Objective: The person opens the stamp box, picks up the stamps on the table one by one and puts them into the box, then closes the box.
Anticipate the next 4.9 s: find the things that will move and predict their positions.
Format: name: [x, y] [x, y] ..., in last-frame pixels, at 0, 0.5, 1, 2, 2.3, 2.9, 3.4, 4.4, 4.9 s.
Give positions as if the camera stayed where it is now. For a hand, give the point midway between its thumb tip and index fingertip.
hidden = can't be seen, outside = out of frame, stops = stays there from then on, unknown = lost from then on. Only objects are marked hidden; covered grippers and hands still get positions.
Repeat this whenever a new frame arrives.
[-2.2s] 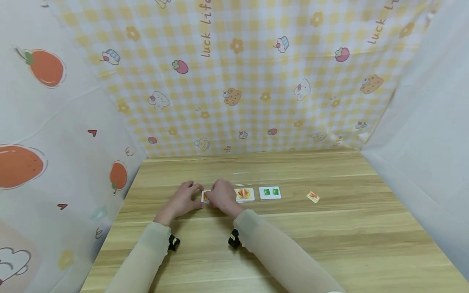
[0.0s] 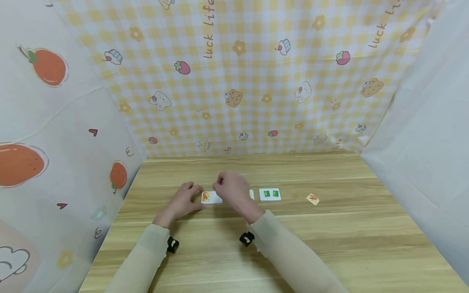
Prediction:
right hand: [215, 188] [248, 173] [289, 169] [314, 195] [315, 197] [315, 198] [316, 199] [315, 200] [313, 203]

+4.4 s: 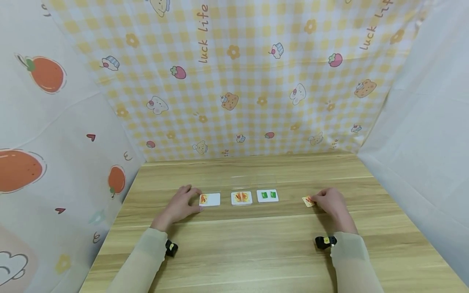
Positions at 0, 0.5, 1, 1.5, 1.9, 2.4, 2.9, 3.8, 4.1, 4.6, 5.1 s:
yellow and orange stamp: [309, 201] [307, 202] [308, 201] [307, 196] [294, 188] [261, 189] [229, 191] [213, 199] stops
right hand: [312, 200] [309, 203] [311, 202] [310, 195] [295, 188] [261, 189] [230, 192] [217, 199] [217, 198] [217, 198] [220, 194]

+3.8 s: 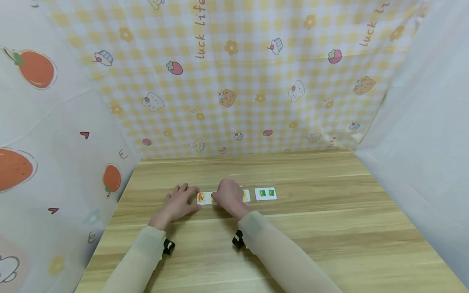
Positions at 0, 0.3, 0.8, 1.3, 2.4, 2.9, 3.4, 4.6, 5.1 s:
left hand: [196, 199] [197, 200] [197, 200] [197, 200] [208, 186] [240, 189] [251, 192] [256, 195] [256, 195]
right hand: [215, 197] [215, 197] [215, 196] [218, 193] [241, 172] [262, 168] [269, 174] [270, 179] [275, 180]

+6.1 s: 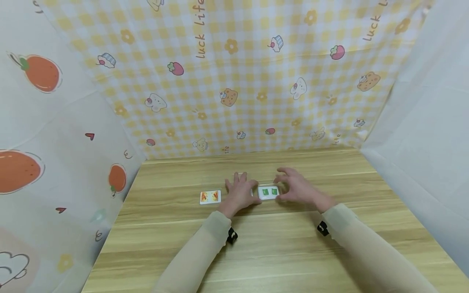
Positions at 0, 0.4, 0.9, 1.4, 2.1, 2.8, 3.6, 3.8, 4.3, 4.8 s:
left hand: [258, 194] [260, 194] [260, 195] [260, 194] [259, 193] [243, 187] [233, 195] stops
right hand: [274, 193] [273, 194] [271, 194] [272, 194] [271, 194] [257, 177] [242, 177] [242, 178] [244, 180] [247, 178]

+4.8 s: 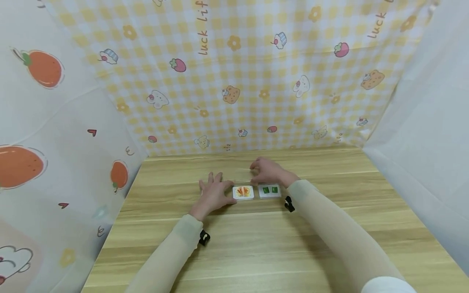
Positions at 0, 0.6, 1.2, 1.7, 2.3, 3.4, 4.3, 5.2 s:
left hand: [233, 193] [231, 194] [231, 195] [232, 193] [233, 194] [232, 194] [231, 194] [204, 191]
right hand: [248, 176] [246, 182] [246, 191] [246, 193] [245, 193] [244, 194] [244, 193] [233, 181]

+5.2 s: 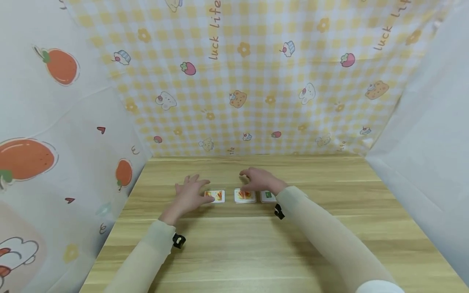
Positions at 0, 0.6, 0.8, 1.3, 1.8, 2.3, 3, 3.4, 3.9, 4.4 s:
left hand: [208, 192] [204, 198] stops
right hand: [237, 183] [224, 183] [222, 182] [220, 182] [221, 183] [225, 184] [226, 185] [220, 192] [218, 197] [217, 198]

